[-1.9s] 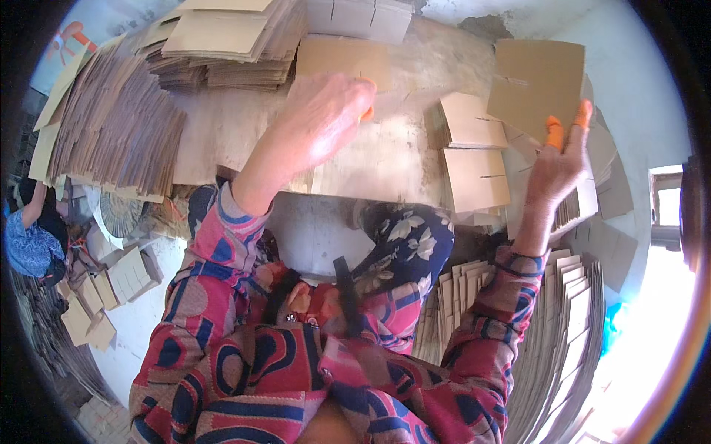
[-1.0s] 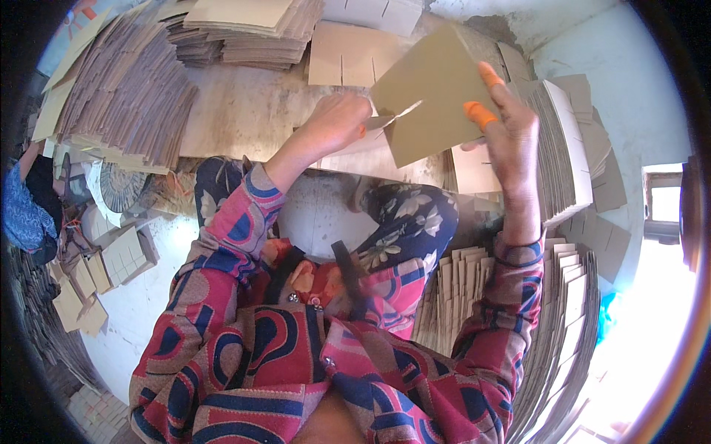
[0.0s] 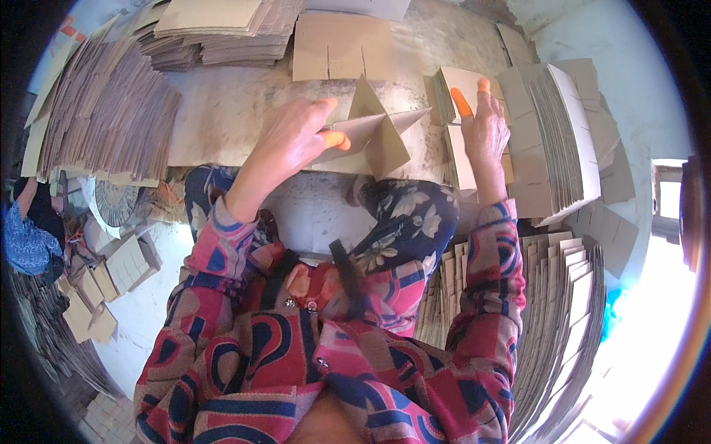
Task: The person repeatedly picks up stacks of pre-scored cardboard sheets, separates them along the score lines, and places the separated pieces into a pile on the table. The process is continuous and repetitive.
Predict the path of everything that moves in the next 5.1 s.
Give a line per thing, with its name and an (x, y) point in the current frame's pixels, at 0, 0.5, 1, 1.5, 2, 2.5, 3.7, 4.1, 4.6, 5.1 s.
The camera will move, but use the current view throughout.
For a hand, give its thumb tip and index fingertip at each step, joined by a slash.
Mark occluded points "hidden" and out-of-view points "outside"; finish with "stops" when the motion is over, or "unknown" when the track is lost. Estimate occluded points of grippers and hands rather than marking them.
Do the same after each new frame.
two-slot cardboard sheet: (358, 132) (350, 136) (341, 139) (325, 147) (318, 151) (318, 151) (317, 136) (315, 135) outside outside
single-slot cardboard square: (378, 128) (381, 129) (378, 133) (388, 160) (392, 166) (388, 162) (370, 159) (356, 131) outside outside
single-slot cardboard square: (469, 87) (474, 97) (486, 51) (359, 83) (325, 117) (309, 130) (328, 155) (302, 141) outside outside
left hand: (341, 143)/(328, 116) (317, 150)/(304, 114) (305, 149)/(290, 115) (312, 142)/(308, 133) (310, 138)/(311, 136) (315, 134)/(317, 132) (310, 131)/(297, 91) (308, 146)/(310, 127) outside (217, 30)/(222, 5)
right hand: (452, 100)/(486, 81) (448, 114)/(459, 120) (504, 83)/(515, 59) (490, 85)/(488, 42) (449, 93)/(441, 52) (384, 129)/(383, 82) (386, 140)/(376, 131) (387, 150)/(372, 120) (395, 151)/(397, 124) (400, 158)/(399, 142)

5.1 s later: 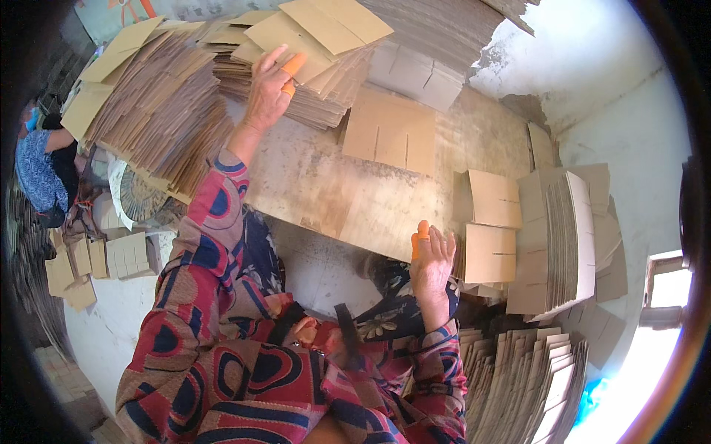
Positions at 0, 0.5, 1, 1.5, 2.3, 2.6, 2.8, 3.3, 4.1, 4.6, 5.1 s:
two-slot cardboard sheet: (302, 42) (308, 26) (306, 31) (300, 35) (300, 35) (300, 35) (300, 35) (300, 35) hidden hidden hidden
two-slot cardboard sheet: (390, 131) (390, 131) (390, 131) (390, 131) (393, 131) (394, 126) (414, 111) (388, 196) (381, 214) (375, 216) (367, 219)
single-slot cardboard square: (494, 200) (494, 200) (494, 200) (494, 200) (494, 200) (491, 196) (496, 194) (505, 199) (474, 208) (455, 207) (420, 208)
left hand: (288, 80)/(300, 57) (321, 47)/(323, 39) (322, 56)/(324, 46) (325, 56)/(326, 38) (388, 165)/(384, 147) (387, 144)/(381, 142) (403, 128)/(400, 121) (370, 205)/(360, 202) (368, 205)/(366, 199) (371, 204)/(369, 199) (374, 206)/(375, 199)
right hand: (420, 246)/(423, 232) (409, 240)/(415, 229) (407, 241)/(412, 230) (447, 236)/(457, 224) (463, 210)/(483, 214) (459, 206)/(480, 212) (469, 202)/(482, 212) (485, 206)/(494, 205) (506, 214)/(539, 159) (483, 205)/(510, 150) (439, 208)/(457, 154)

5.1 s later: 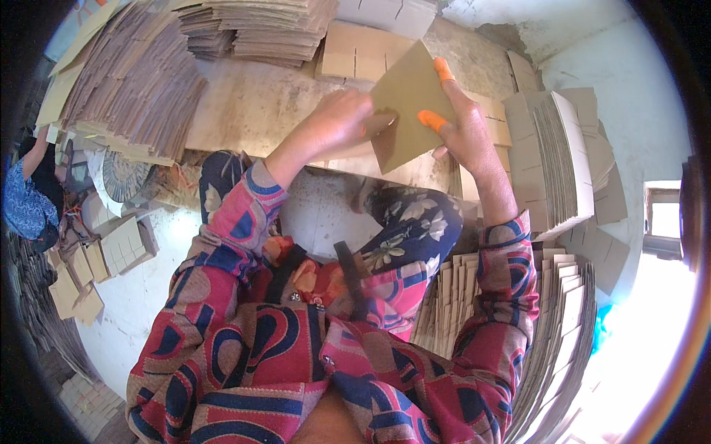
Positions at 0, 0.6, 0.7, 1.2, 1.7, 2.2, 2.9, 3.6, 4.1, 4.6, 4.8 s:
two-slot cardboard sheet: (355, 142) (358, 142) (365, 141) (376, 130) (374, 134) (345, 142) (336, 148) (348, 137) (352, 143) (344, 141) (343, 141)
single-slot cardboard square: (409, 105) (384, 125) (388, 127) (405, 116) (405, 122) (396, 163) (393, 167) (388, 99) (370, 118) (381, 150) (376, 147)
single-slot cardboard square: (491, 117) (491, 117) (491, 117) (480, 115) (543, 81) (417, 78) (354, 103) (342, 137) (345, 152) (353, 142) (344, 138)
left hand: (361, 126)/(361, 119) (366, 129)/(357, 116) (367, 131)/(357, 116) (351, 142)/(337, 112) (332, 142)/(328, 105) (334, 137)/(332, 126) (336, 133)/(332, 133) (344, 139)/(344, 127) (336, 137)/(352, 92) (331, 134)/(341, 114) (324, 148)/(338, 126)
right hand: (428, 117)/(438, 62) (401, 141)/(423, 92) (407, 135)/(434, 91) (448, 128)/(474, 126) (546, 101)/(566, 85) (492, 82)/(501, 47) (411, 97)/(415, 60) (372, 143)/(387, 101) (375, 151)/(395, 122) (398, 145)/(381, 119) (403, 154)/(391, 124)

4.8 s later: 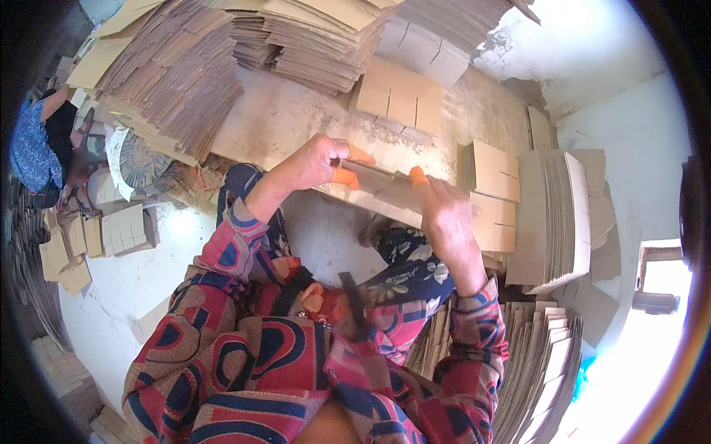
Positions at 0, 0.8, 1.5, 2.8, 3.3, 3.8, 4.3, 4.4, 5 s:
two-slot cardboard sheet: (372, 180) outside outside (330, 7) (330, 7) (330, 7) (330, 7) (330, 7) hidden
single-slot cardboard square: (405, 193) outside outside hidden hidden hidden hidden hidden hidden
single-slot cardboard square: (389, 186) outside outside hidden hidden hidden hidden hidden hidden
two-slot cardboard sheet: (400, 95) (400, 95) (400, 95) (400, 95) (403, 97) (403, 99) (408, 89) (428, 83) (400, 162)
single-slot cardboard square: (495, 170) (495, 170) (495, 170) (495, 170) (500, 167) (499, 168) (500, 166) (500, 162) (527, 148)
left hand: (352, 183)/(368, 164) (331, 5)/outside (303, 14)/outside (323, 32)/(327, 15) (398, 126)/(397, 106) (387, 122)/(391, 114) (402, 110)/(404, 104) (416, 99)/(420, 95) (389, 154)/(386, 152)
right hand: (425, 201)/(419, 172) (440, 187)/(447, 161) (419, 206)/(420, 192) (466, 183)/(495, 186) (478, 181)/(480, 187) (476, 180)/(478, 185) (482, 177)/(487, 173) (488, 179)/(498, 168) (561, 177)/(586, 153)

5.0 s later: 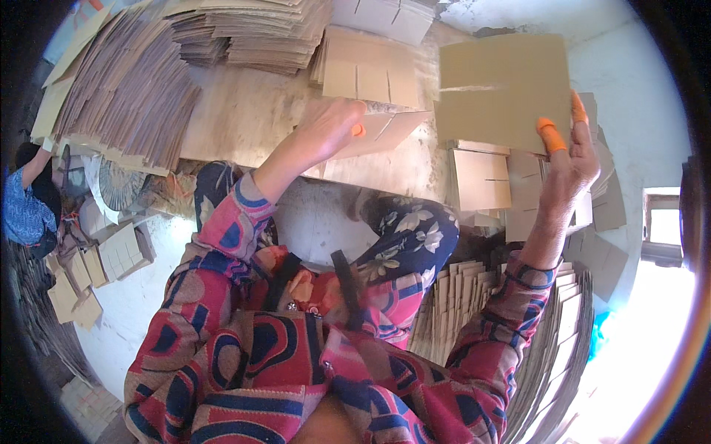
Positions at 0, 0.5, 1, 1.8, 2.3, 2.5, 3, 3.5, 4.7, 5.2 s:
two-slot cardboard sheet: (369, 131) (368, 138) (361, 140) (375, 144) (370, 148) (364, 148) (352, 150) (347, 152) (334, 157) (344, 155)
single-slot cardboard square: (503, 94) (454, 97) (409, 116) (398, 144) (404, 138) (400, 141) (394, 147) (388, 153) (385, 185) (387, 124)
single-slot cardboard square: hidden hidden (486, 119) (486, 119) (482, 123) (484, 119) (483, 119) (462, 96) (285, 164) (327, 175)
left hand: (355, 124)/(352, 123) (353, 128)/(352, 126) (352, 130)/(356, 128) (360, 150)/(345, 122) (345, 155)/(332, 121) (341, 155)/(327, 118) (331, 161)/(316, 113) (324, 143)/(319, 135) (324, 141)/(327, 138) (333, 143)/(330, 140)
right hand: (548, 124)/(574, 95) (503, 124)/(520, 80) (439, 136)/(450, 89) (462, 127)/(494, 111) (448, 141)/(465, 143) (456, 134)/(466, 144) (478, 135)/(486, 137) (528, 99)/(560, 60) (391, 135)/(394, 79) (365, 157)/(362, 116)

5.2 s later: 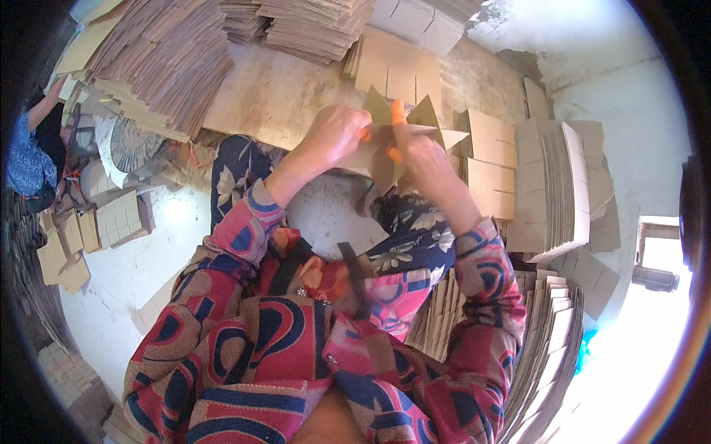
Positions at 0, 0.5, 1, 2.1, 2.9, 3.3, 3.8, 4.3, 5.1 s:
two-slot cardboard sheet: (375, 144) (382, 140) (370, 147) outside outside stops
single-slot cardboard square: (425, 120) (411, 116) (408, 166) outside hidden hidden hidden hidden hidden
single-slot cardboard square: (383, 150) (388, 159) (388, 156) outside hidden hidden hidden hidden hidden
two-slot cardboard sheet: (400, 69) (400, 69) (400, 69) (400, 69) (400, 69) (400, 69) (403, 75) (409, 69) (399, 140)
single-slot cardboard square: (491, 190) (491, 190) (491, 190) (491, 190) (491, 190) (491, 190) (503, 184) (505, 186) (544, 160)
left hand: (365, 131)/(363, 129) (376, 130)/(389, 95) (370, 135)/(398, 110) outside outside (393, 68)/(398, 31) (395, 108)/(395, 83) (403, 88)/(400, 84) (388, 127)/(387, 125)
right hand: (395, 149)/(398, 110) (400, 148)/(431, 114) (416, 155)/(415, 134) (449, 151)/(457, 128) (468, 176)/(477, 161) (459, 177)/(496, 179) (466, 190)/(480, 197) (473, 196)/(482, 187) (548, 179)/(582, 158)

